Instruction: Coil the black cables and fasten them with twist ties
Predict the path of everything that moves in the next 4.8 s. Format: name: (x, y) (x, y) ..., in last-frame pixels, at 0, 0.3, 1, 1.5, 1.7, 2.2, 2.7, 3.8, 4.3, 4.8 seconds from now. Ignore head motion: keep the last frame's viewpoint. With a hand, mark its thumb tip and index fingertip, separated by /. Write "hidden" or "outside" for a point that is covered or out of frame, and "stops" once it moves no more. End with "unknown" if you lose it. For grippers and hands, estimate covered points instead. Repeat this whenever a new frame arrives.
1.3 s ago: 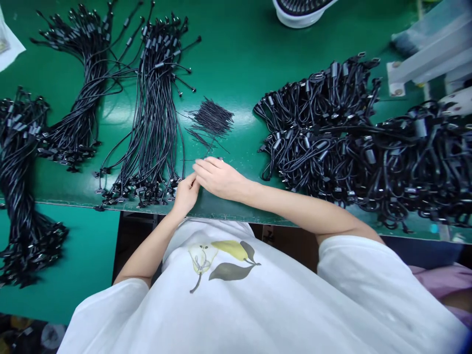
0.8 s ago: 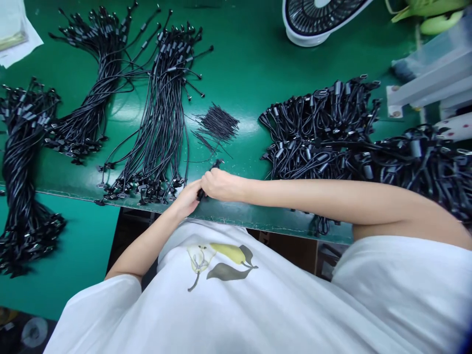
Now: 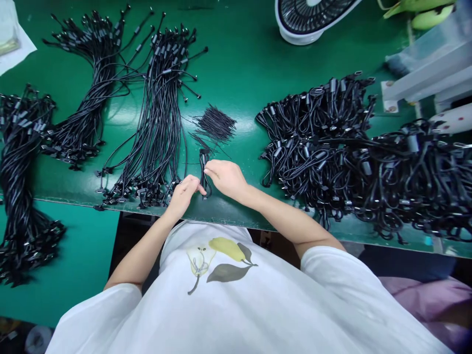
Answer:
black cable: (204, 172) (204, 175) (205, 173) (207, 174) (211, 175) (207, 171) (310, 112) (66, 196) (146, 128) (194, 160)
left hand: (196, 179)/(201, 192) (206, 184)/(208, 172) (205, 184)/(206, 173) (207, 184)/(212, 181) (212, 183)/(213, 178) (207, 180)/(210, 182) (194, 185)/(198, 179) outside/(8, 257) (108, 193)/(119, 193) (145, 181)/(155, 187)
right hand: (205, 171)/(205, 176) (205, 174)/(208, 186) (214, 162)/(218, 164) (217, 165)/(208, 154) (208, 169)/(206, 159) (206, 172)/(202, 169) (304, 106)/(291, 121) (167, 142)/(169, 141) (194, 157)/(193, 161) (218, 153)/(219, 153)

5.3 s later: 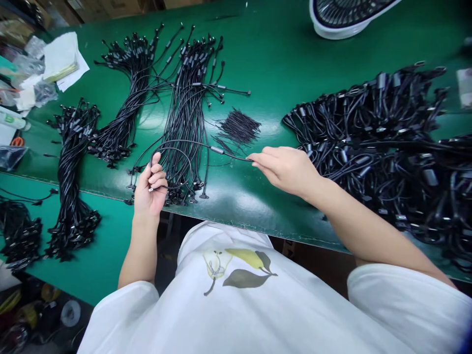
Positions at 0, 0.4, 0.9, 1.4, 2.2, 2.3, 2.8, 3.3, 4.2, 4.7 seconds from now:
black cable: (193, 144) (201, 168) (209, 183) (210, 181) (225, 194) (224, 190) (198, 177) (223, 177) (216, 176) (222, 173)
black twist tie: hidden hidden hidden hidden hidden hidden hidden hidden (249, 160) (221, 181)
left hand: (152, 164)/(156, 155) (177, 167)/(186, 162) (201, 169)/(210, 184) (209, 178)/(211, 197) (226, 195)/(226, 200) (224, 193)/(229, 198) (202, 170)/(205, 180) (225, 186)/(225, 192) (219, 182)/(222, 185) (223, 180)/(225, 177)
right hand: (255, 163)/(247, 161) (231, 195)/(237, 198) (217, 159)/(217, 171) (215, 170)/(211, 174) (220, 162)/(218, 170) (219, 157)/(216, 165) (207, 191)/(206, 183) (212, 173)/(214, 167) (255, 159)/(255, 159) (225, 186)/(224, 190)

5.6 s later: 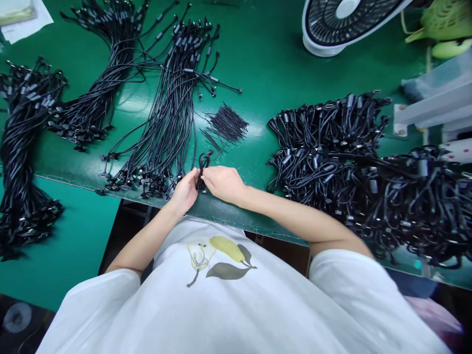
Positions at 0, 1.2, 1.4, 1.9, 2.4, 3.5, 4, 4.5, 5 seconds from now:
black cable: (201, 173) (207, 171) (207, 171) (211, 174) (195, 169) (228, 174) (357, 105) hidden hidden
black twist tie: (201, 175) (206, 176) (205, 176) (210, 176) (195, 172) hidden hidden hidden hidden
left hand: (197, 166)/(201, 171) (208, 180)/(210, 172) (210, 179)/(211, 174) (215, 176)/(216, 178) (194, 159)/(201, 159) (229, 180)/(224, 191) (218, 182)/(220, 176) (168, 162)/(164, 154) (159, 152)/(159, 151)
right hand: (204, 177)/(205, 180) (207, 170)/(212, 163) (207, 170)/(216, 154) (214, 155)/(211, 153) (193, 195)/(195, 181) (228, 155)/(225, 161) (340, 108)/(342, 102) (320, 111)/(347, 87) (174, 159)/(164, 152)

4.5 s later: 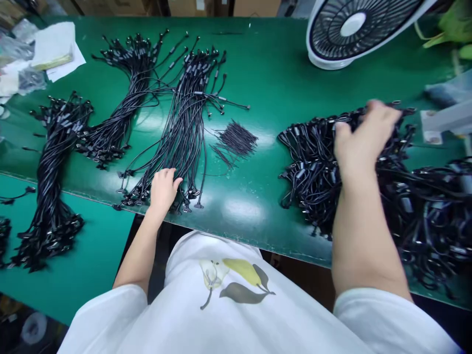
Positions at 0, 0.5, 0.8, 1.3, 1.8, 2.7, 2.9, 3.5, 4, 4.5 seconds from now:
black cable: hidden hidden hidden (166, 140) (141, 100) (209, 165) (195, 150) (197, 161) (197, 169) (202, 198)
left hand: (180, 178)/(176, 171) (172, 170)/(172, 169) (167, 164)/(168, 162) (153, 163)/(161, 164) (68, 196)/(80, 202) (167, 184)/(178, 187) (143, 167)/(152, 166) (130, 169)/(137, 160) (147, 170)/(159, 170) (193, 180)/(198, 185)
right hand: (333, 127)/(361, 103) (185, 176)/(177, 169) (193, 177)/(190, 175) (174, 142)/(170, 140) (213, 18)/(211, 23) (259, 164)/(255, 161) (259, 168)/(255, 170) (263, 169)/(265, 174) (248, 197)/(257, 201) (223, 213)/(231, 217)

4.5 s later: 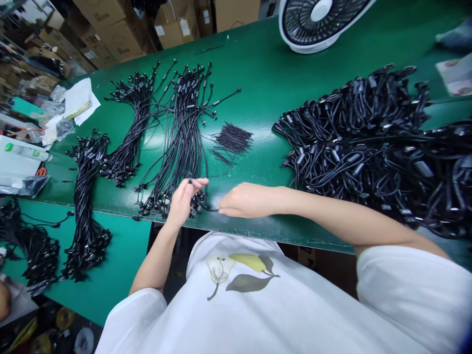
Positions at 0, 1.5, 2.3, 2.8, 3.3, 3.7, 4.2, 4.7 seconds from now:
black cable: (201, 197) (228, 207) (229, 206) (214, 192) (213, 188) (216, 181) stops
black twist tie: hidden hidden hidden (232, 164) (230, 167) (216, 187) stops
left hand: (188, 182)/(195, 186) (225, 211)/(228, 221) (231, 200)/(236, 210) (218, 195)/(219, 203) (217, 191)/(216, 188) (216, 185)/(222, 186) (226, 203)/(219, 207) (217, 184)/(219, 187)
right hand: (222, 208)/(231, 212) (228, 178)/(222, 185) (223, 167)/(220, 178) (238, 162)/(236, 160) (233, 167)/(232, 166) (221, 189)/(221, 191) (223, 200)/(228, 202) (219, 194)/(220, 197)

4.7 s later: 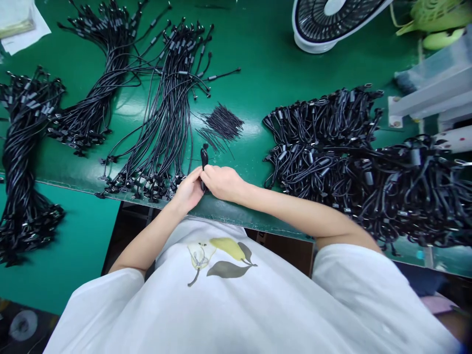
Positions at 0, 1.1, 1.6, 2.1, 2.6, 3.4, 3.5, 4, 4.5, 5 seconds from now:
black cable: (204, 167) (207, 169) (215, 181) hidden hidden hidden hidden hidden hidden hidden
black cable: hidden hidden hidden hidden hidden hidden hidden hidden (122, 107) (97, 123)
black twist tie: (203, 172) (207, 173) (214, 180) hidden hidden hidden hidden hidden hidden hidden
left hand: (204, 167)/(205, 171) (211, 179)/(211, 162) (210, 183)/(215, 169) (215, 198)/(216, 177) (175, 184)/(170, 172) (130, 152)/(133, 151) (140, 161)/(142, 161) (131, 176)/(139, 176) (113, 137)/(116, 136) (89, 153)/(98, 146)
right hand: (204, 178)/(204, 181) (209, 173)/(210, 183) (216, 182)/(217, 183) (309, 129)/(320, 121) (233, 142)/(235, 136) (167, 151)/(157, 135) (148, 154)/(135, 139) (176, 122)/(173, 121) (154, 174)/(148, 165) (134, 130)/(126, 121)

